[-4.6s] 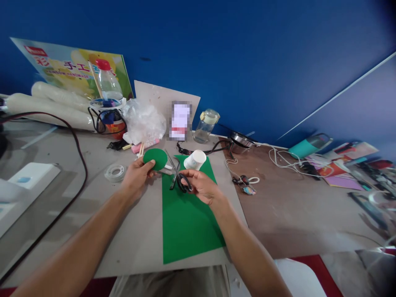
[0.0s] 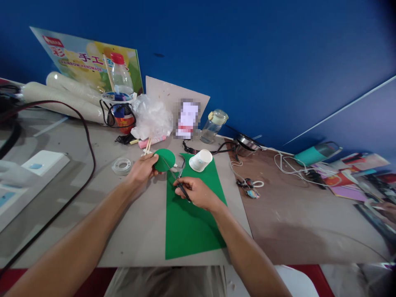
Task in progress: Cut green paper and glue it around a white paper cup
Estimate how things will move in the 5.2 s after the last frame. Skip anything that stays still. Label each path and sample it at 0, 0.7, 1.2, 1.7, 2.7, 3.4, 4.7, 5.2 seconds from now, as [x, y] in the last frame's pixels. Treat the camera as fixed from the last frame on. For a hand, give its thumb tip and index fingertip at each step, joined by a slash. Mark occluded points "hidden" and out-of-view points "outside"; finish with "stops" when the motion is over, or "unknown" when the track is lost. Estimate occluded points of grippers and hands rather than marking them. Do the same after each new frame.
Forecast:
green paper circle: [164, 160] [164, 161] [164, 161] [164, 162] hidden [174, 167] [180, 168] [181, 167]
black-handled scissors: [176, 179] [176, 179] [175, 180] [176, 181] [182, 171] [185, 188] stops
right hand: [173, 192]/[172, 188] [173, 192]/[172, 188] [173, 191]/[171, 188] [171, 193]/[171, 189] [186, 185]/[186, 174] [182, 171]/[182, 168] [185, 170]/[190, 171] [186, 169]/[189, 169]

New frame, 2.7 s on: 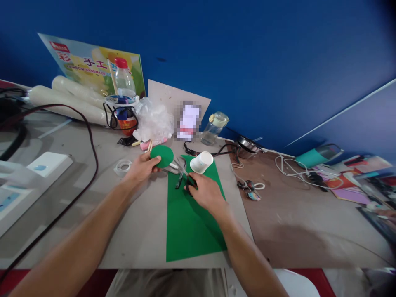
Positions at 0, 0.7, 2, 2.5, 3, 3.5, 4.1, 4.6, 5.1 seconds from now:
black-handled scissors: [183, 172] [189, 189] stops
right hand: [187, 186]/[187, 176] [183, 173]/[183, 170] [187, 172]/[191, 172] [188, 171]/[190, 171] [186, 173]/[188, 172] [185, 174]/[188, 175] [184, 178]/[186, 170] [184, 177]/[186, 171] [182, 175]/[188, 180]

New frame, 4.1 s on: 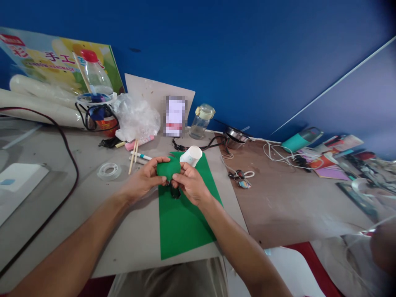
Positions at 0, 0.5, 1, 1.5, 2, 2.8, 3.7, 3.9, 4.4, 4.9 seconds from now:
green paper circle: [168, 169] [169, 168] [168, 166] [171, 162] [169, 166] [171, 165] [169, 173] [166, 178] [165, 178] [161, 173]
left hand: [168, 178]/[169, 161] [170, 178]/[169, 161] [170, 174]/[166, 156] [171, 168]/[168, 167] [171, 170]/[166, 170] [174, 173]/[171, 171] [158, 158]/[166, 170] [164, 166]/[167, 170] [167, 174]/[164, 175] [166, 170]/[166, 169]
right hand: [172, 175]/[174, 168] [172, 175]/[174, 169] [170, 173]/[177, 177] [175, 169]/[182, 173] [172, 171]/[183, 176] unknown

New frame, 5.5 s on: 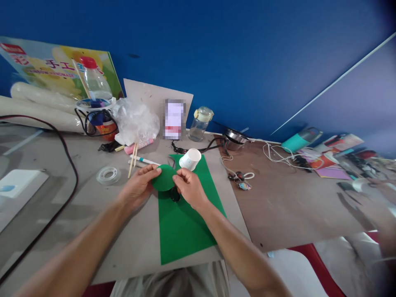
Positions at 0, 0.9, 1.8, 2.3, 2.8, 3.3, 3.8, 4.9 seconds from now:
green paper circle: [163, 177] [170, 185] [163, 186] [124, 152] [118, 150] [118, 148] [127, 154] hidden
pink and white glue stick: [140, 144] [140, 144] [140, 144] [143, 146] [145, 147] [148, 149] [145, 182] [162, 170]
pink glue stick cap: [129, 149] [129, 149] [129, 149] hidden hidden hidden [134, 173] [152, 157]
left hand: [162, 169]/[161, 172] [167, 175]/[162, 181] [166, 179]/[166, 180] [122, 149]/[118, 151] [116, 147]/[114, 149] [115, 147]/[111, 148] [127, 150]/[123, 152] unknown
right hand: [173, 176]/[177, 181] [174, 176]/[169, 177] [172, 176]/[167, 176] [163, 150]/[158, 149] [137, 149]/[136, 146] [153, 154]/[154, 150] [143, 184]/[146, 187] [160, 182]/[158, 175]

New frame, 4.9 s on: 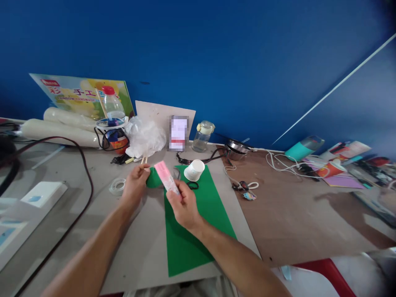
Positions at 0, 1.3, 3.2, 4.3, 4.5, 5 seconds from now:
green paper circle: hidden [161, 179] [161, 179] [164, 178] [165, 177] [169, 170]
pink and white glue stick: [169, 181] [154, 195] [169, 185] [184, 170] [184, 172] [194, 170]
pink glue stick cap: [161, 168] [149, 181] hidden [132, 172] stops
right hand: [167, 192]/[165, 185] [152, 200]/[151, 208] [170, 187]/[165, 184] [177, 179]/[178, 166] [173, 184]/[178, 165] [180, 178]/[189, 160]

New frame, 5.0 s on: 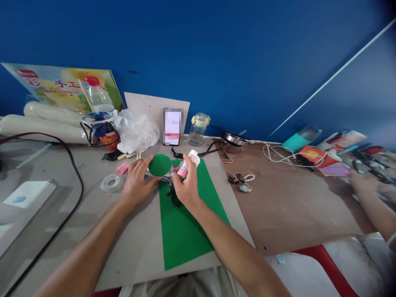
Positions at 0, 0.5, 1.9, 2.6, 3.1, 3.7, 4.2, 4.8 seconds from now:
green paper circle: [160, 165] [167, 174] [162, 191] [164, 191] [160, 186] [157, 186] [156, 186] [169, 188]
pink and white glue stick: [187, 164] [189, 163] [173, 168] [174, 168] [184, 163] [180, 174] [183, 167] [166, 169]
left hand: [160, 175]/[155, 157] [163, 174]/[163, 166] [161, 188]/[158, 188] [162, 189]/[160, 189] [160, 182]/[158, 184] [157, 178]/[157, 182] [157, 177]/[156, 181] [162, 182]/[164, 185]
right hand: [174, 173]/[183, 155] [176, 172]/[185, 154] [166, 186]/[163, 165] [169, 182]/[164, 163] [174, 178]/[179, 156] [180, 170]/[174, 168] [188, 160]/[182, 161] [169, 175]/[172, 170]

